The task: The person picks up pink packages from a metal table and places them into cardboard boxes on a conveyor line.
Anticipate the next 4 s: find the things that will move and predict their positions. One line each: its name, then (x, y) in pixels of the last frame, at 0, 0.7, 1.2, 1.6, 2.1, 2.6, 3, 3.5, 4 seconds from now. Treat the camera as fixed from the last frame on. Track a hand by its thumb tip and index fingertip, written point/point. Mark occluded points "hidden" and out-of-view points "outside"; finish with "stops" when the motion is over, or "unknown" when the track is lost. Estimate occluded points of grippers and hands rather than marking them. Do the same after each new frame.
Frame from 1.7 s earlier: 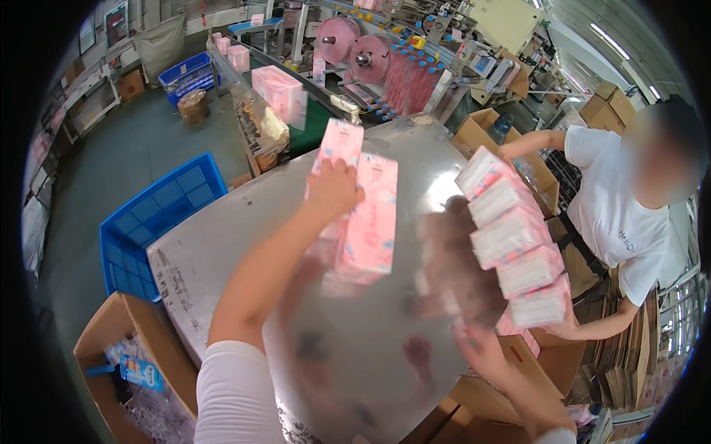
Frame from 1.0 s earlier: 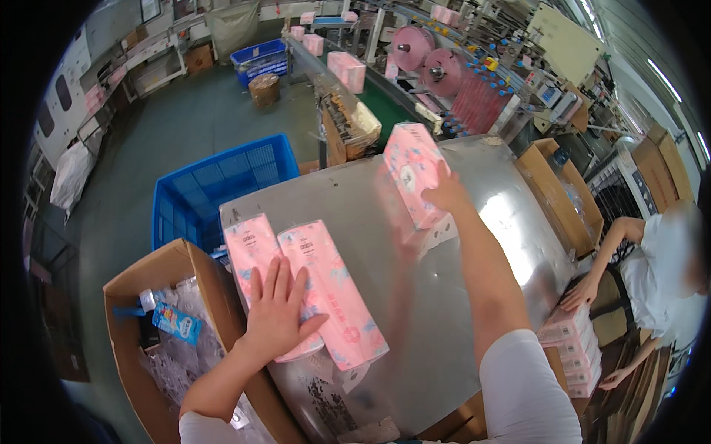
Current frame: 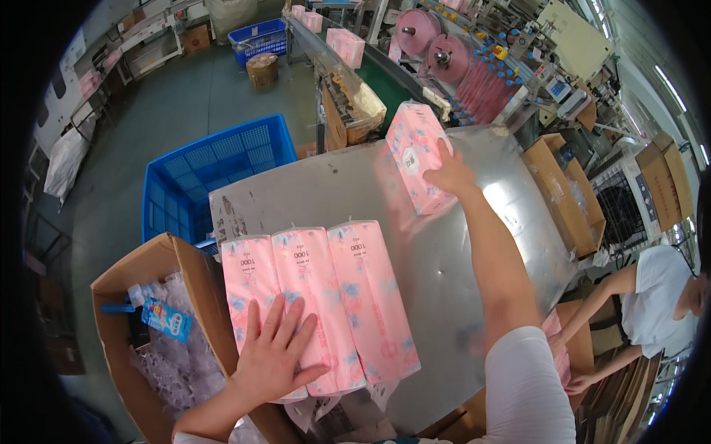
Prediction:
pink tissue package: (257, 313) (257, 313) (257, 313) (286, 306) (489, 378) (446, 407) (446, 407) (448, 404) hidden
pink tissue package: (317, 311) (317, 311) (317, 311) (342, 306) (504, 401) (447, 419) (447, 419) (452, 415) hidden
pink tissue package: (373, 302) (373, 302) (373, 302) (394, 309) (530, 432) (467, 440) (453, 432) (463, 435) hidden
pink tissue package: (421, 157) (407, 287) (407, 287) (432, 303) outside outside (459, 443) (473, 443) hidden
pink tissue package: (345, 47) (345, 47) (426, 167) (484, 296) outside outside outside outside hidden
left hand: (325, 370)/(305, 322) (260, 330)/(236, 291) (258, 316)/(255, 304) (281, 283)/(291, 286) (456, 407)/(458, 384) (435, 416)/(436, 399) (179, 349)/(170, 338) (247, 395)/(247, 387) (189, 413)/(192, 391)
right hand: (426, 174)/(441, 138) (428, 299)/(439, 253) (427, 192)/(450, 158) (482, 292)/(468, 294) outside outside (459, 431)/(476, 427) (441, 413)/(459, 402) (457, 395)/(458, 386)

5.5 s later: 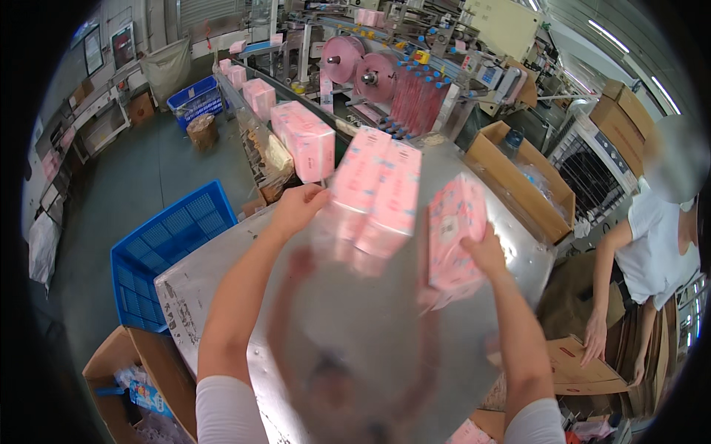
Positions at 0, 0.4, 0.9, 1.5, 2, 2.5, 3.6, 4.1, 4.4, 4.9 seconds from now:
pink tissue package: (457, 233) (437, 190) (386, 349) (359, 360) (436, 386) outside outside outside outside hidden
pink tissue package: (393, 200) (404, 205) (352, 378) (324, 406) (381, 414) outside outside outside outside hidden
pink tissue package: (357, 183) (364, 191) (288, 362) (272, 419) (319, 418) outside outside outside hidden hidden
pink tissue package: (302, 140) (321, 192) (245, 390) (221, 422) (256, 404) (440, 441) outside hidden hidden hidden
pink tissue package: (259, 97) (259, 97) (259, 97) (359, 294) (497, 395) outside outside outside outside hidden
brown carton with red logo: (478, 428) (478, 428) (478, 428) (478, 428) (478, 428) (478, 428) outside outside outside outside
left hand: (319, 192)/(308, 185) (330, 177)/(307, 172) (249, 401)/(220, 369) (217, 429)/(197, 402) (252, 391)/(268, 385) outside outside outside outside outside/(469, 423)
right hand: (458, 242)/(482, 219) (423, 204)/(449, 183) (389, 388)/(403, 337) (397, 331)/(388, 282) (484, 372)/(466, 370) outside outside outside outside outside

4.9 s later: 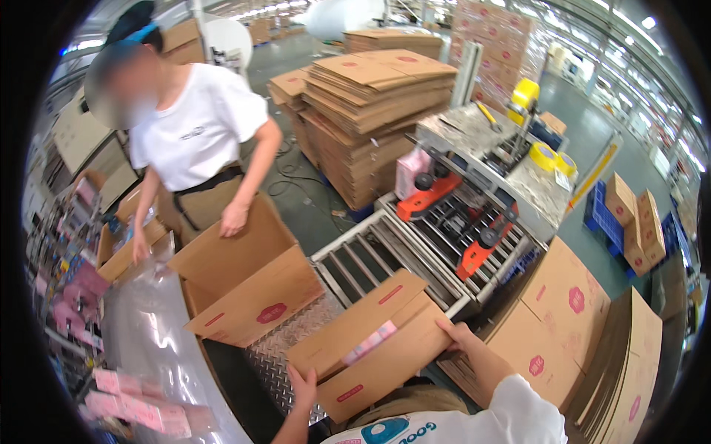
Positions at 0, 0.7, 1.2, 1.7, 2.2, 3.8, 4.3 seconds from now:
brown carton with red logo: (370, 346) (429, 225) (455, 220) (455, 220) (455, 220) hidden hidden
brown carton with red logo: (550, 327) (550, 327) (550, 327) (593, 314) (604, 329) (330, 360) (313, 371)
left hand: (310, 371)/(286, 364) (367, 269)/(342, 263) (381, 356)/(370, 355) (336, 403)/(328, 401) (330, 407)/(306, 378) (282, 318)/(264, 316) (243, 405)/(232, 399)
right hand: (432, 320)/(442, 327) (431, 230)/(436, 215) (474, 349)/(478, 324) (583, 304)/(586, 298) unknown

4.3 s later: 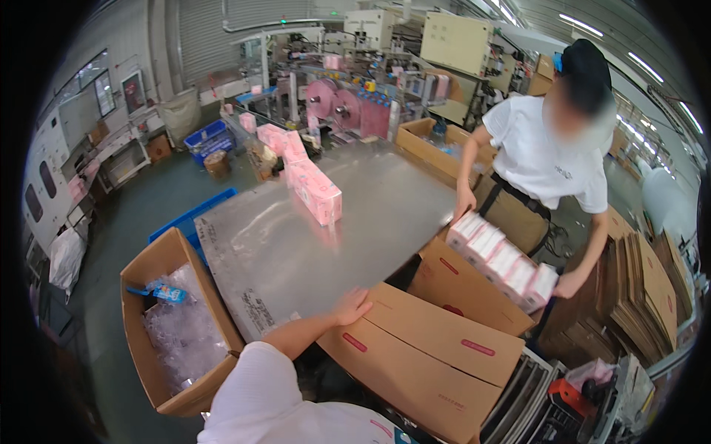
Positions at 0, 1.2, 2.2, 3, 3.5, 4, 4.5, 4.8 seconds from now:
brown carton with red logo: (422, 361) (447, 373) (411, 357) stops
clear plastic hook: hidden hidden hidden (179, 330) (197, 310) (390, 350) hidden hidden
clear plastic hook: hidden hidden hidden (202, 317) (279, 296) (440, 362) hidden hidden
left hand: (370, 304)/(367, 290) (365, 345)/(367, 347) (186, 333)/(175, 322) (174, 325)/(178, 328) (188, 297)/(194, 301) (396, 338)/(396, 342) (320, 314)/(322, 308) (171, 325)/(159, 319)
right hand: (478, 411)/(470, 415) (532, 401)/(537, 397) (231, 345)/(226, 332) (196, 307)/(196, 308) (275, 292)/(275, 294) (442, 352)/(439, 351) (479, 358)/(479, 358) (452, 345)/(453, 344)

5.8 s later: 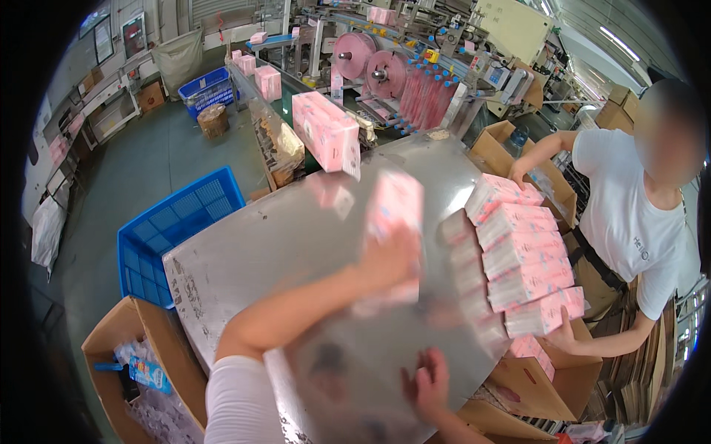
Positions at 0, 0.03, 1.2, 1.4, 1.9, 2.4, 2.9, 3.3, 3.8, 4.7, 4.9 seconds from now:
pink tissue package: (394, 233) (414, 255) (223, 347) (223, 347) (223, 347) (223, 347) (223, 347) (223, 347) (252, 342) outside outside
pink tissue package: (325, 131) (325, 131) (192, 361) (203, 351) (203, 351) (203, 351) (203, 351) (203, 351) (207, 341) (438, 436) (449, 435)
pink tissue package: (268, 82) (268, 82) (268, 82) (339, 192) (284, 339) (284, 339) (284, 339) (284, 339) (309, 341) outside outside
pink tissue package: hidden hidden (221, 91) (221, 91) (221, 91) (332, 179) (325, 311) (352, 325) (361, 325) outside outside
pink tissue package: hidden hidden (196, 72) (196, 72) (196, 72) (196, 72) (196, 72) (309, 162) (392, 299) outside outside
left hand: (415, 269)/(414, 244) (418, 279)/(420, 252) (255, 401)/(220, 364) (264, 392)/(233, 354) (260, 388)/(231, 348) unknown
right hand: (425, 369)/(433, 350) (431, 359)/(438, 341) (299, 221)/(303, 189) (365, 206)/(386, 170) (333, 323)/(336, 286) (362, 211)/(373, 170) (367, 364)/(364, 312) (342, 192)/(355, 149) (417, 298)/(413, 293) outside outside

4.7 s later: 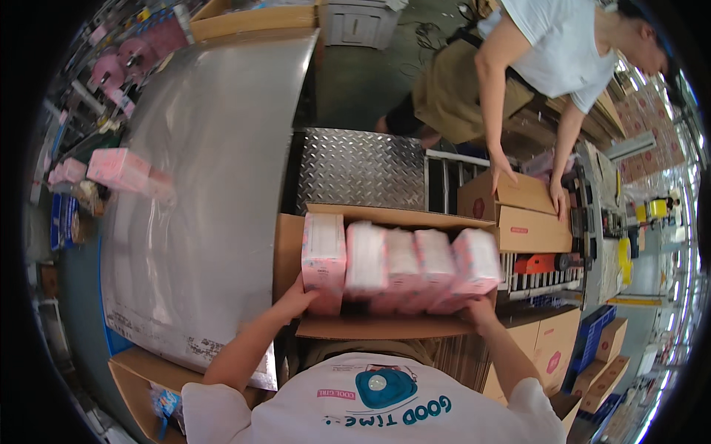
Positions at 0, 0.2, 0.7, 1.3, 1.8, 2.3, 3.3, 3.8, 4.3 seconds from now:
pink tissue package: (366, 263) (360, 294) (359, 266) (354, 287) hidden hidden hidden hidden hidden
pink tissue package: (323, 263) (326, 256) (325, 250) (331, 288) hidden hidden hidden hidden hidden
pink tissue package: (400, 270) (384, 272) (384, 272) (384, 272) hidden hidden hidden hidden hidden
pink tissue package: (432, 269) (418, 267) (417, 264) (406, 289) hidden hidden hidden hidden hidden
pink tissue package: (471, 270) (450, 266) (447, 256) (415, 277) hidden hidden hidden hidden hidden
pink tissue package: (120, 170) (120, 170) (120, 170) (120, 170) (120, 170) (155, 201) (134, 309) stops
pink tissue package: (73, 170) (73, 170) (73, 170) (73, 170) (113, 160) (127, 247) (134, 337) stops
pink tissue package: hidden hidden hidden hidden (56, 188) (56, 188) (114, 168) (166, 227) (186, 218)
left hand: (324, 294)/(318, 270) (327, 285)/(317, 260) (353, 295)/(355, 260) (362, 258)/(355, 249) (128, 138)/(120, 136) (143, 251)/(137, 247) (150, 326)/(140, 332) (152, 336)/(139, 334) (141, 339)/(145, 332)
right hand: (463, 304)/(460, 296) (447, 301)/(453, 284) (400, 269)/(425, 243) (404, 262)/(416, 246) (212, 224)/(206, 214) (199, 199)/(187, 155) (114, 177)/(97, 156) (155, 245)/(153, 224) (141, 170)/(131, 138)

